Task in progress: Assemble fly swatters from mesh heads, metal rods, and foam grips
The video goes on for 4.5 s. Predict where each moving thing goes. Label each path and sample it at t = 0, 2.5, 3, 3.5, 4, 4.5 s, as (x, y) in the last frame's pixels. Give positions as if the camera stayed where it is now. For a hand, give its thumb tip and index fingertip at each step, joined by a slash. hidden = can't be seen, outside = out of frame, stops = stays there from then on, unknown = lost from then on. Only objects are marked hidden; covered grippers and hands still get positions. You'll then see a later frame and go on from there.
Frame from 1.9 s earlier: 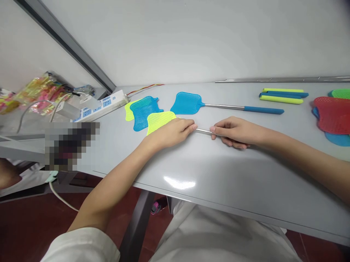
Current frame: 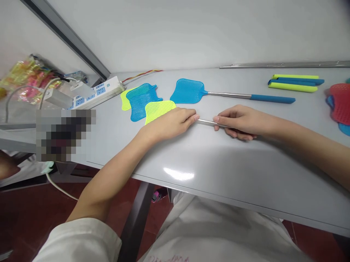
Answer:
telescopic metal rod: (230, 127) (260, 121) (264, 120) (268, 120) (271, 112) (292, 105)
left hand: (200, 117)/(189, 126) (193, 117)/(185, 127) (193, 116)/(185, 126) (193, 114)/(185, 125) (191, 110)/(187, 120) (197, 116)/(191, 125)

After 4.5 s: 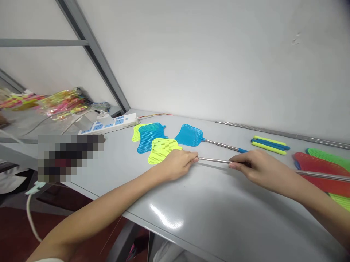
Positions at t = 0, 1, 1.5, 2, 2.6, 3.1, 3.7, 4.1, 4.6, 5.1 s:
telescopic metal rod: (268, 167) (232, 184) (235, 178) (237, 178) (265, 187) (266, 189) (265, 196) (264, 198) (266, 201) (235, 190)
left hand: (197, 159)/(191, 166) (206, 171)/(194, 176) (199, 159)/(188, 164) (188, 154)/(187, 161) (188, 163)/(190, 170) (191, 167)/(192, 174) (194, 173)/(195, 180) (195, 176)/(197, 183) (198, 184)/(201, 190) (197, 175)/(199, 183)

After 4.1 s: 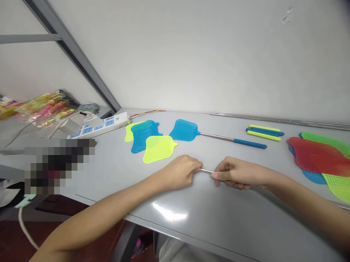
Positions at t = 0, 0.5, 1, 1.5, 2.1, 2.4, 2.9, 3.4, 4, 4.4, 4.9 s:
telescopic metal rod: (260, 186) (262, 189) (232, 181) (233, 182) stops
left hand: (192, 171)/(194, 178) (195, 178)/(199, 184) (194, 170)/(196, 178) (205, 168)/(198, 177) (204, 168)/(198, 177) (205, 168)/(199, 177) (205, 168)/(203, 176) (204, 167)/(201, 177) stops
right hand: (210, 179)/(219, 187) (209, 184)/(218, 192) (204, 177)/(210, 185) (203, 175)/(207, 185) stops

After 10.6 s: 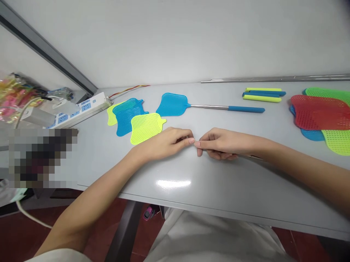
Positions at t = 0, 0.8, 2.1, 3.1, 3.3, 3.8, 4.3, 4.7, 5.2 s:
left hand: (196, 139)/(191, 148) (196, 139)/(191, 148) (195, 140)/(183, 149) (195, 140)/(183, 149) (195, 141)/(184, 150) stops

